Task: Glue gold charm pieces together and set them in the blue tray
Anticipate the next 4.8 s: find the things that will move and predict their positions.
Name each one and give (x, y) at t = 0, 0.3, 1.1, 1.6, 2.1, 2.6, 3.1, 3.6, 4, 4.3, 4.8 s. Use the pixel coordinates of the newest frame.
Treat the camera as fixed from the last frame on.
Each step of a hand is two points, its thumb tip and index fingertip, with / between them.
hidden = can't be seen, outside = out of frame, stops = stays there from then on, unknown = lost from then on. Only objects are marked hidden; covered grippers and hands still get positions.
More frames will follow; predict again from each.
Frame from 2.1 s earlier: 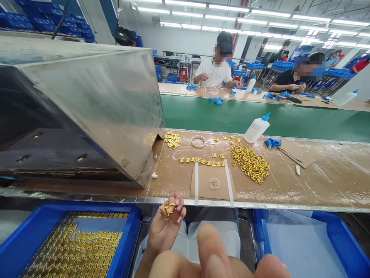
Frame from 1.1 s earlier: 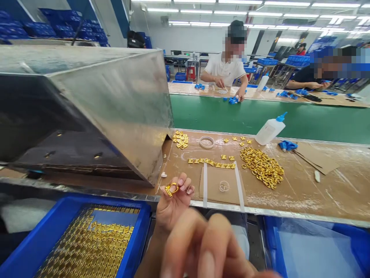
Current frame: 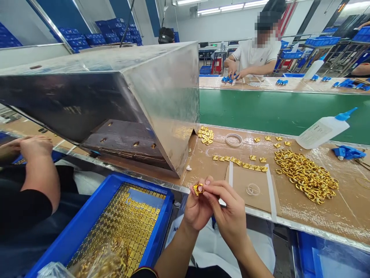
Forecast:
left hand: (193, 185)/(200, 192) (195, 179)/(199, 191) (200, 178)/(200, 185) (201, 175)/(202, 186) (199, 177)/(198, 187) (198, 178)/(198, 190) (199, 178)/(197, 188) (198, 177)/(197, 186) (197, 178)/(196, 192) (192, 187)/(194, 195) (193, 189)/(195, 196)
right hand: (206, 191)/(199, 191) (205, 190)/(200, 190) (208, 186)/(204, 187) (208, 186)/(206, 186) (205, 187)/(203, 188) (205, 189)/(202, 190) (207, 189)/(203, 190) (204, 189)/(202, 187) (204, 191)/(201, 190) (202, 195)/(198, 194) (203, 196)/(197, 196)

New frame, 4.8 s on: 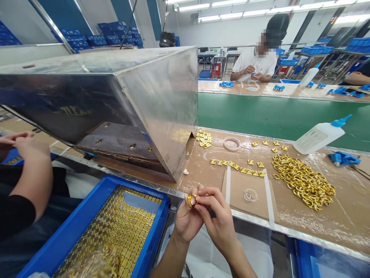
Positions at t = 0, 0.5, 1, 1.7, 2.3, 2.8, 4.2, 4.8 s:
gold ring with square charm: (191, 200) (193, 199) (193, 200) (200, 200) (201, 201) stops
left hand: (189, 195)/(191, 201) (196, 187)/(194, 200) (195, 189)/(194, 201) (199, 188)/(198, 203) (201, 189)/(199, 202) (203, 189)/(201, 199) (206, 191)/(204, 199) (204, 192)/(202, 198)
right hand: (199, 202)/(193, 203) (199, 202)/(194, 204) (200, 203)/(195, 208) (205, 202)/(203, 199) stops

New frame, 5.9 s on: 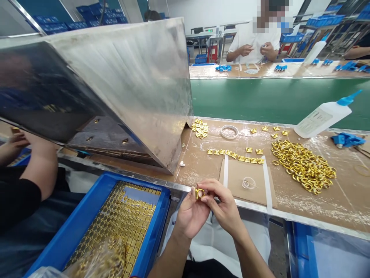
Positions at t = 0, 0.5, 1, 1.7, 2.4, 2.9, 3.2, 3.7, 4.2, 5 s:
left hand: (201, 183)/(198, 194) (201, 184)/(198, 193) (200, 185)/(197, 193) (197, 189)/(199, 192) (201, 185)/(200, 190) (201, 184)/(199, 191) (200, 186)/(201, 192) stops
right hand: (202, 194)/(196, 188) (202, 197)/(197, 193) (201, 196)/(197, 194) (202, 196)/(198, 194) (203, 195)/(199, 195) (203, 196)/(198, 193) (202, 199)/(199, 192) (201, 199)/(195, 194) (200, 199)/(195, 197) (201, 202)/(199, 195)

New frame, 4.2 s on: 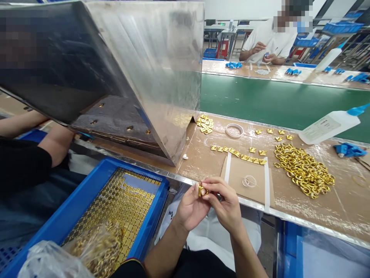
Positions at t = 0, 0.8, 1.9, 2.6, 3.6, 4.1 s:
right hand: (204, 191)/(200, 189) (205, 194)/(203, 187) (208, 191)/(207, 198) (206, 190)/(205, 189) (213, 187)/(209, 189) (211, 188)/(209, 189)

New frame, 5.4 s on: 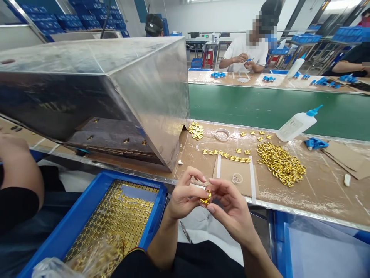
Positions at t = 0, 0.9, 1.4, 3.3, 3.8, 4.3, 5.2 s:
gold ring with square charm: (206, 199) (259, 172) (258, 172) hidden (229, 146) stops
gold square charm: hidden hidden hidden (119, 194) (128, 196) (143, 199) (226, 215)
thin glue applicator stick: (198, 185) (179, 165) hidden hidden hidden hidden hidden
left hand: (208, 202)/(208, 200) (189, 175)/(188, 180) (192, 175)/(190, 181) (123, 195)/(120, 193) (128, 188)/(124, 186) (142, 203)/(143, 200) (233, 223)/(232, 216)
right hand: (208, 204)/(209, 182) (259, 170)/(261, 167) (261, 172)/(252, 166) unknown

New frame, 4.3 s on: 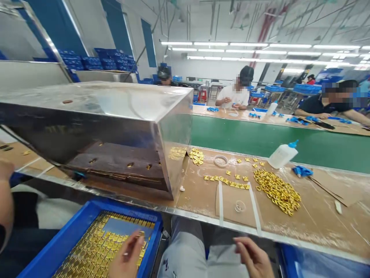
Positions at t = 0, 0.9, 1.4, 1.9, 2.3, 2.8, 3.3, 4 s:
gold square charm: (142, 234) (236, 252) (235, 220) (235, 220) (234, 221) (237, 215) (234, 212) (233, 213)
left hand: (142, 240)/(140, 237) (244, 261)/(241, 253) (240, 224)/(237, 220) (239, 223)/(237, 221) (239, 223)/(237, 221) (239, 219)/(240, 216) (238, 215)/(238, 213) (237, 216)/(236, 214)

